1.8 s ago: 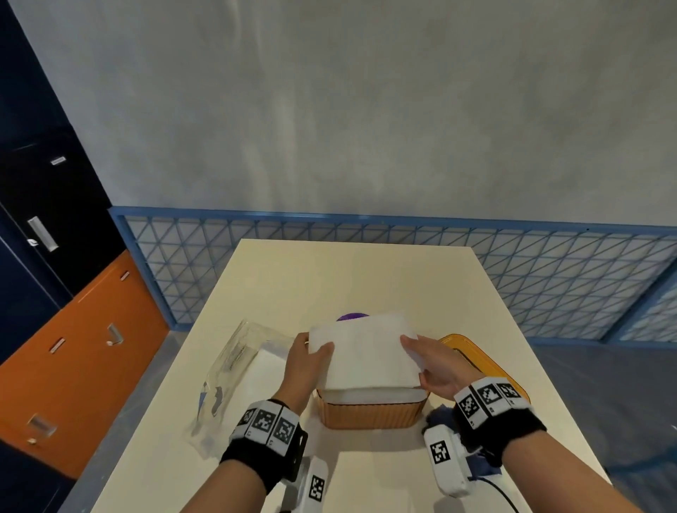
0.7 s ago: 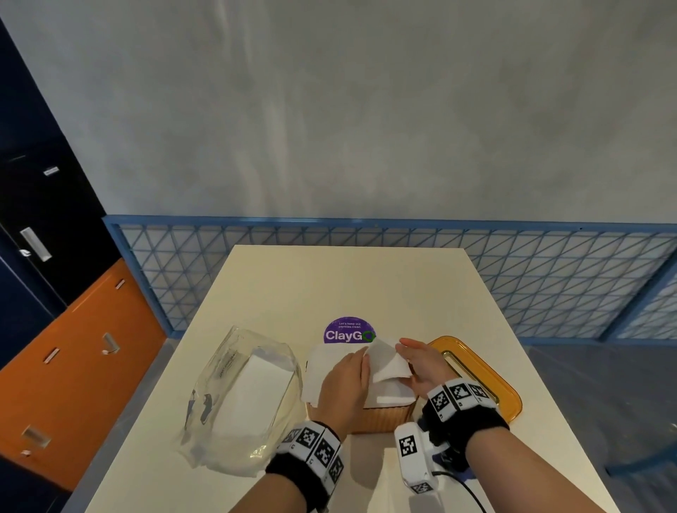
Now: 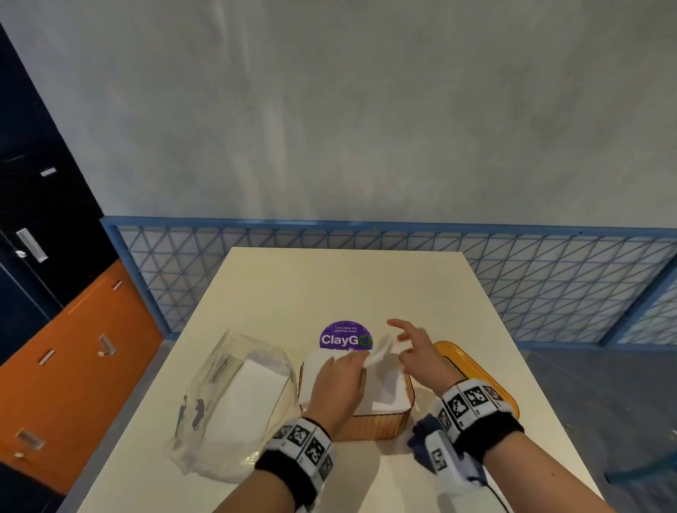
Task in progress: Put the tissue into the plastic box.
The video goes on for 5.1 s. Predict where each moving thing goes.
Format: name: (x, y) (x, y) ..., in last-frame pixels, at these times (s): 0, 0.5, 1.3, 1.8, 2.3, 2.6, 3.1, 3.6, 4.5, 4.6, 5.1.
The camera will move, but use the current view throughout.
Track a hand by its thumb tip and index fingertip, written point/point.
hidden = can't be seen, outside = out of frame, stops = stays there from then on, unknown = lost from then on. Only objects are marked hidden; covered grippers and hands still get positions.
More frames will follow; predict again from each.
white tissue stack: (374, 370) (362, 342) (359, 352) (353, 391) (365, 330) (362, 336) (359, 382) stops
left hand: (362, 360)/(371, 344) (333, 350)/(333, 355) (327, 360)/(322, 341) (294, 367)/(306, 376) (315, 348)/(334, 374) (330, 341)/(346, 339) (318, 369)/(320, 361) (338, 388)/(353, 370) (352, 408)/(354, 390) (354, 403)/(355, 391) (344, 388)/(348, 390)
right hand: (397, 354)/(386, 325) (392, 329)/(382, 327) (392, 360)/(387, 342) (391, 368)/(387, 364) (378, 312)/(370, 306) (387, 318)/(385, 310) (401, 371)/(393, 358) (386, 377)/(376, 360) (375, 405)/(366, 381) (375, 404)/(366, 382) (380, 392)/(371, 391)

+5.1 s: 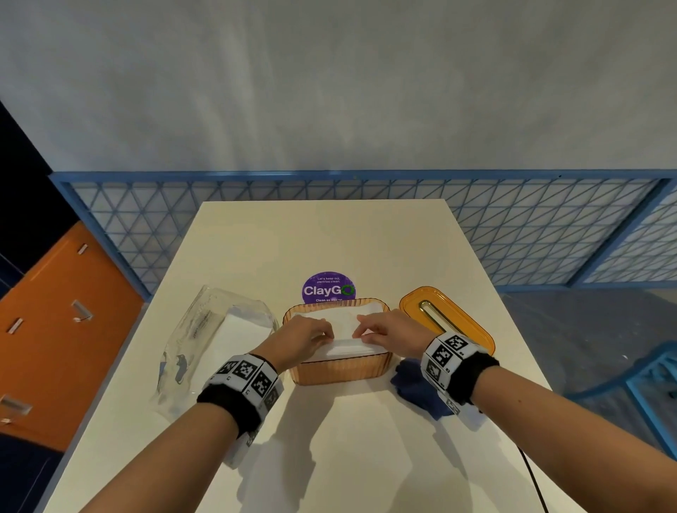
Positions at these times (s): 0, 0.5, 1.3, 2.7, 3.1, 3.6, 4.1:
left hand: (328, 335)/(332, 337) (281, 316)/(282, 314) (301, 305)/(298, 302) (316, 319)/(316, 323) (316, 333)/(316, 331) (310, 323)/(308, 330) (327, 370)/(338, 337)
right hand: (363, 337)/(354, 336) (351, 347)/(341, 331) (350, 346)/(337, 326) (352, 323)/(345, 285) (366, 326)/(361, 323) (372, 326)/(370, 319) (367, 318)/(367, 308)

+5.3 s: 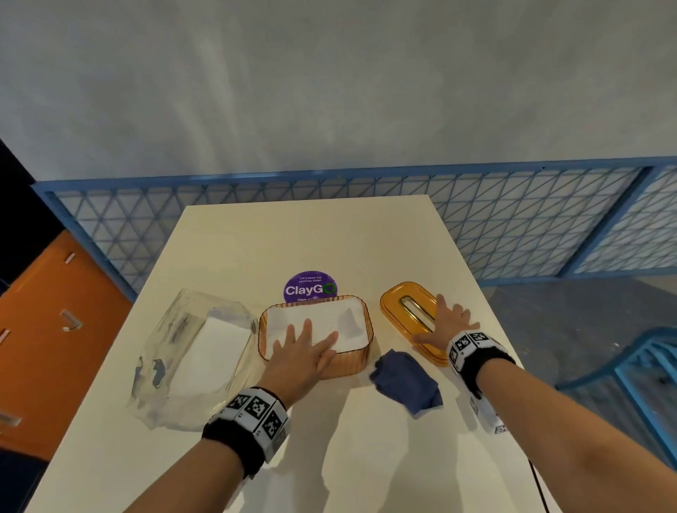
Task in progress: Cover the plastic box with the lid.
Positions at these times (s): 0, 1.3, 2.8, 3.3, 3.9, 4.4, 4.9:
white tissue stack: (317, 323) (319, 317) (337, 324) (324, 325) (329, 320) (320, 321) (326, 316)
orange slotted plastic lid: (419, 317) (308, 318) (319, 331) (322, 330) (326, 326) stops
left hand: (331, 350)/(334, 331) (319, 355)/(307, 341) (329, 323)/(333, 312) (306, 319)/(307, 318) (305, 316)/(305, 317) (292, 314)/(288, 311) (293, 314)/(293, 313)
right hand: (410, 338)/(440, 294) (341, 353)/(321, 281) (348, 317)/(344, 312) (341, 316)/(344, 319) (356, 308)/(358, 309) (347, 311)/(348, 313) (359, 313)/(359, 309)

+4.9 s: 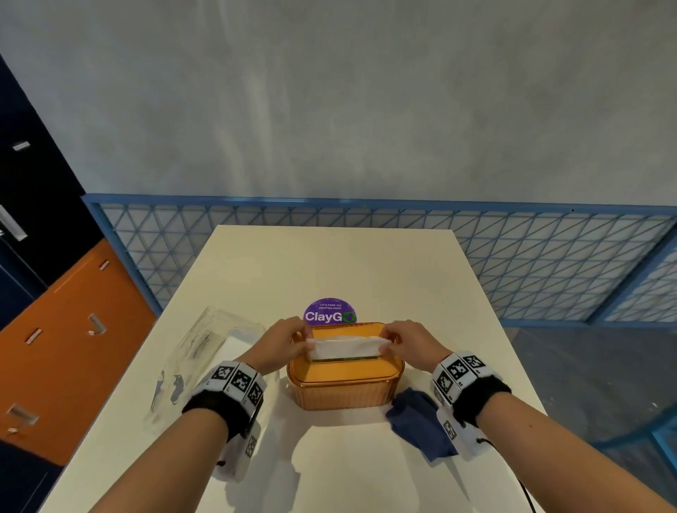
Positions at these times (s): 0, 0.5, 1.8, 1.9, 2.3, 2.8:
white tissue stack: (346, 347) (344, 340) (344, 337) (344, 343) (344, 334) (348, 317)
orange slotted plastic lid: (345, 356) (345, 356) (345, 356) (345, 356) (343, 356) (348, 339)
orange ribbed plastic box: (345, 391) (345, 391) (345, 391) (345, 391) (343, 386) (347, 368)
left hand: (313, 341)/(313, 341) (311, 340)/(311, 336) (306, 342)/(302, 340) (304, 337)/(303, 336) (312, 356)/(291, 327) (320, 350)/(302, 315)
right hand: (379, 346)/(379, 342) (379, 339)/(381, 330) (382, 343)/(387, 337) (386, 341)/(383, 338) (381, 361)/(393, 328) (382, 359)/(395, 316)

